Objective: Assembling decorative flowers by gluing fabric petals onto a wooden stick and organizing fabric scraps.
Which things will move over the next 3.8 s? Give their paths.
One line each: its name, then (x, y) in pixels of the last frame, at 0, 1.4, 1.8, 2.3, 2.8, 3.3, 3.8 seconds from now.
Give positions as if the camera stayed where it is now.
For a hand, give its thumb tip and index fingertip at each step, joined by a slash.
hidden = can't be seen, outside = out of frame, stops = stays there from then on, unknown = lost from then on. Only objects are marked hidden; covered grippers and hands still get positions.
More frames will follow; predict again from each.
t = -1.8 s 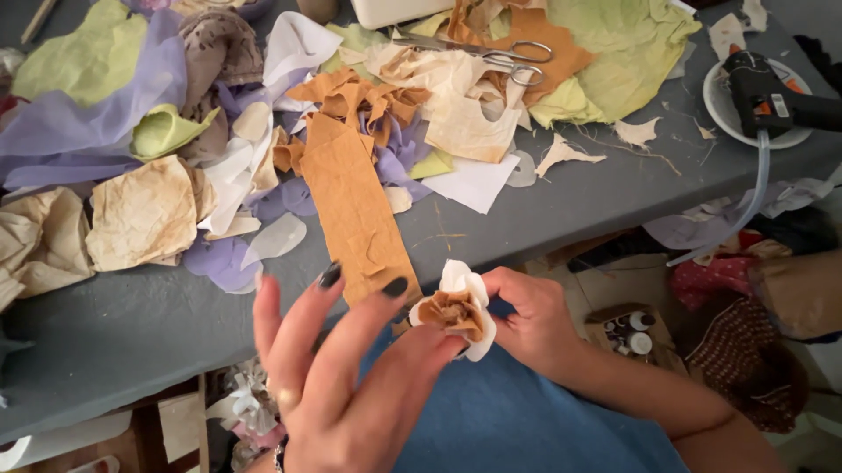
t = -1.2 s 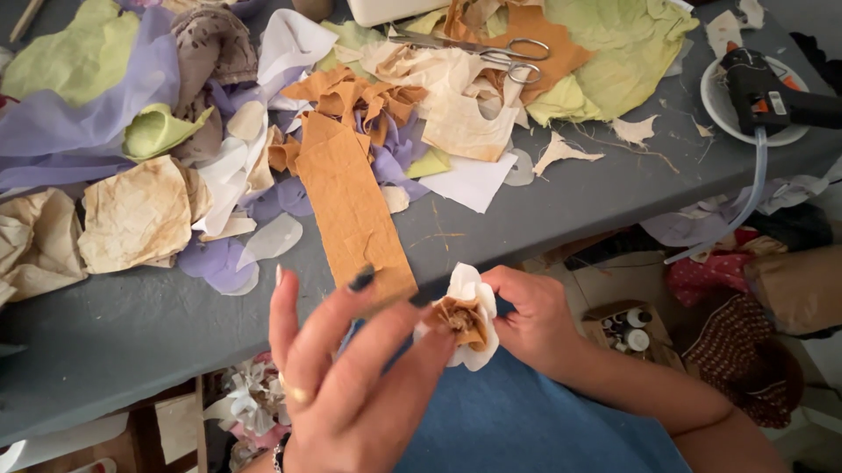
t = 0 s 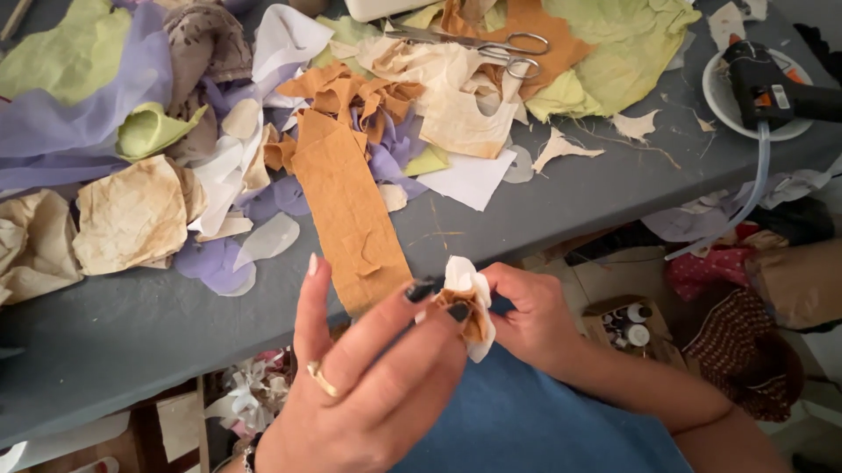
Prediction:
white and orange fabric flower on a wooden stick: (462, 306) (465, 306) (413, 263) (386, 284) (406, 281) (403, 288) (411, 285)
left hand: (460, 334)/(455, 346) (443, 346)/(459, 333) (416, 335)/(390, 307) (401, 315)/(364, 362) (411, 316)/(407, 328) (395, 317)/(397, 341) (398, 312)/(392, 342)
right hand: (460, 307)/(467, 299) (452, 317)/(472, 305) (422, 318)/(442, 287) (441, 300)/(442, 292) (443, 292)/(454, 279) (445, 308)/(444, 294) (438, 308)/(457, 301)

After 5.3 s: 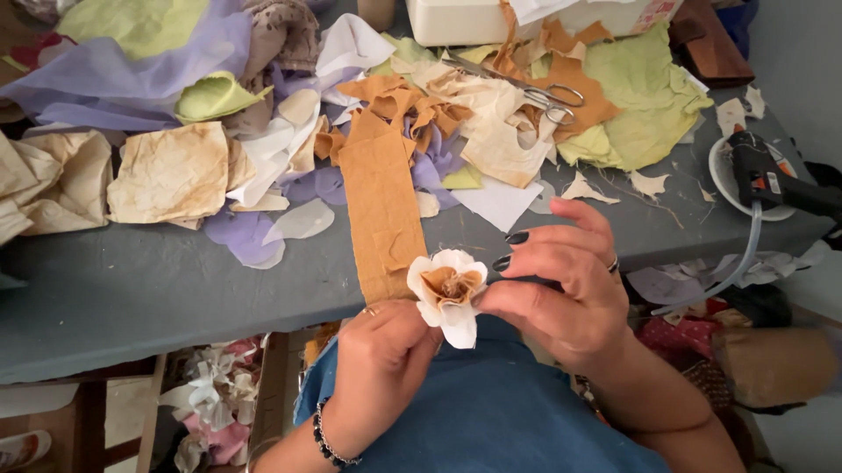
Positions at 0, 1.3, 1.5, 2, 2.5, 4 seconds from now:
white and orange fabric flower on a wooden stick: (447, 292) (341, 212) (342, 222) (616, 272) (625, 274) outside
left hand: (433, 319)/(416, 346) (388, 265)/(408, 268) (393, 275)/(412, 270) (397, 343)/(411, 327) (298, 368)/(294, 353) (461, 42)/(477, 18)
right hand: (480, 296)/(480, 291) (465, 327)/(473, 300) (460, 326)/(449, 308) (509, 314)/(498, 307) (565, 286)/(568, 279) outside

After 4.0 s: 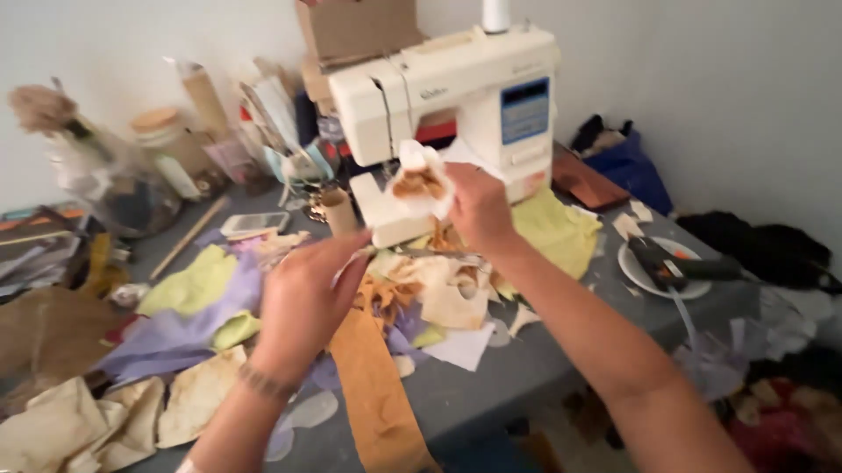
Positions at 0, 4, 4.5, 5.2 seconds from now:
white and orange fabric flower on a wooden stick: (421, 183) hidden (416, 203) (343, 198)
long orange fabric strip with cut-out holes: (372, 394) (372, 394) (377, 387) (358, 368)
left hand: (366, 264)/(371, 250) (204, 430)/(197, 416) (344, 344)/(337, 342) (345, 284)/(353, 271)

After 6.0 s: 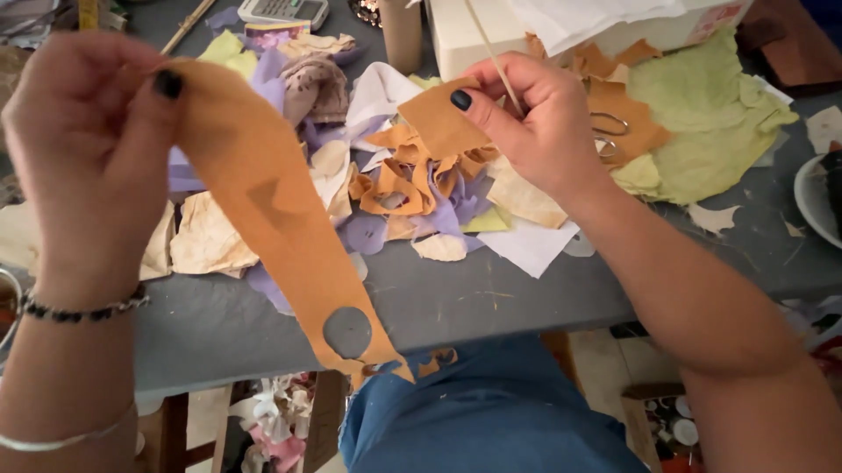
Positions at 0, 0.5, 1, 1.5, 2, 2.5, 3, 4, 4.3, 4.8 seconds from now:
white and orange fabric flower on a wooden stick: (488, 47) (503, 58) (307, 175) (343, 69) (396, 10) outside (367, 91) outside (506, 199) (556, 179)
long orange fabric strip with cut-out holes: (276, 210) (329, 178) (306, 198) (280, 187) (283, 192) (364, 218) (320, 228) (322, 254) (317, 228) (316, 228)
small orange fabric square: (443, 118) (458, 107) (431, 256) (424, 288) stops
tangle of orange fabric offcuts: (428, 168) (428, 168) (428, 168) (399, 131) (416, 115) (409, 136) (399, 167) stops
left hand: (167, 74)/(157, 68) (267, 22)/(240, 78) (208, 58)/(203, 56) (172, 50)/(173, 48) (205, 57)/(206, 56) (359, 136)/(366, 108) (293, 91)/(318, 101) (294, 115)/(305, 149) (267, 110)/(295, 121) (270, 112)/(312, 105)
right hand: (461, 96)/(463, 94) (472, 79)/(477, 83) (430, 226)/(418, 227) (450, 142)/(432, 127) (474, 101)/(470, 73) (418, 146)/(415, 122) (456, 139)/(435, 142) (597, 84)/(591, 80) (636, 216)/(614, 215) (655, 218)/(643, 206)

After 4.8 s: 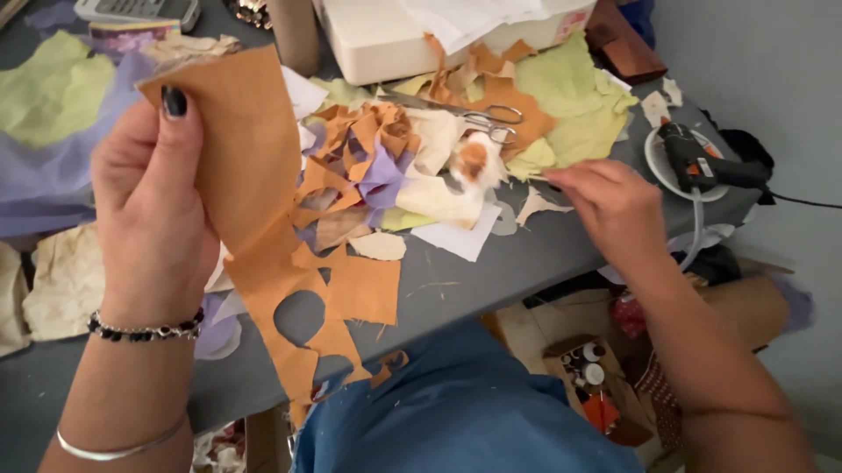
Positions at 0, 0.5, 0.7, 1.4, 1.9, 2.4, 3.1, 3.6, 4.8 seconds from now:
white and orange fabric flower on a wooden stick: (475, 160) (589, 171) stops
long orange fabric strip with cut-out holes: (257, 230) (261, 238) (252, 226) (302, 234) (298, 241) (287, 244) (296, 232) (312, 215) (321, 220)
left hand: (175, 105)/(222, 98) (198, 106)/(240, 83) (178, 93)/(212, 61) (247, 150)/(231, 99) (234, 133)/(234, 105) (216, 124)/(215, 126) (259, 151)/(235, 65) (310, 172)/(315, 146) (300, 169)/(274, 142)
right hand: (557, 187)/(547, 178) (379, 175)/(363, 71) (291, 156)/(287, 122) (353, 115)/(349, 142) (357, 113)/(342, 138) (356, 137)/(324, 125) (329, 121)/(334, 102) (326, 125)/(331, 54) (360, 76)/(323, 65)

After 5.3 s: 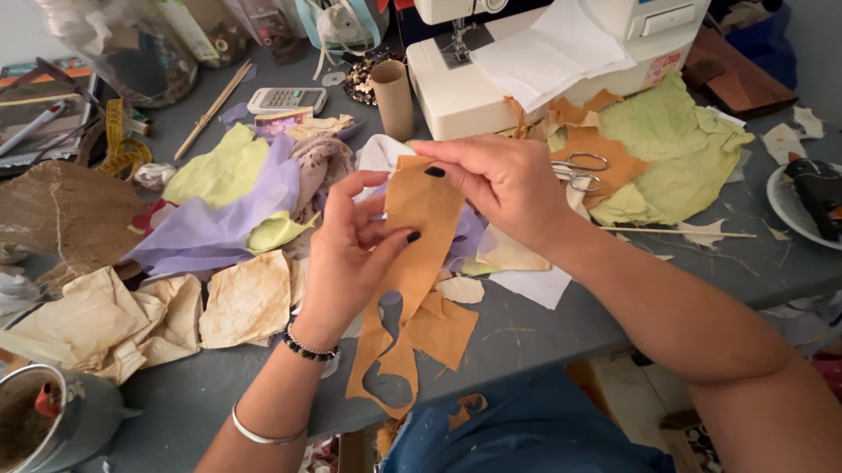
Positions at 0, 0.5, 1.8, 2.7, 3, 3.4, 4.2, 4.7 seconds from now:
left hand: (409, 235)/(378, 179) (406, 233)/(376, 195) (347, 198)/(366, 187) (368, 214)/(371, 199) (404, 233)/(387, 188) (373, 210)/(373, 176) (402, 229)/(391, 212) (384, 216)/(390, 187)
right hand: (439, 164)/(419, 149) (442, 173)/(418, 158) (419, 195)/(429, 171) (434, 170)/(439, 166) (438, 163)/(444, 164) (438, 165)/(443, 165) (421, 186)/(423, 171) (420, 186)/(413, 165)

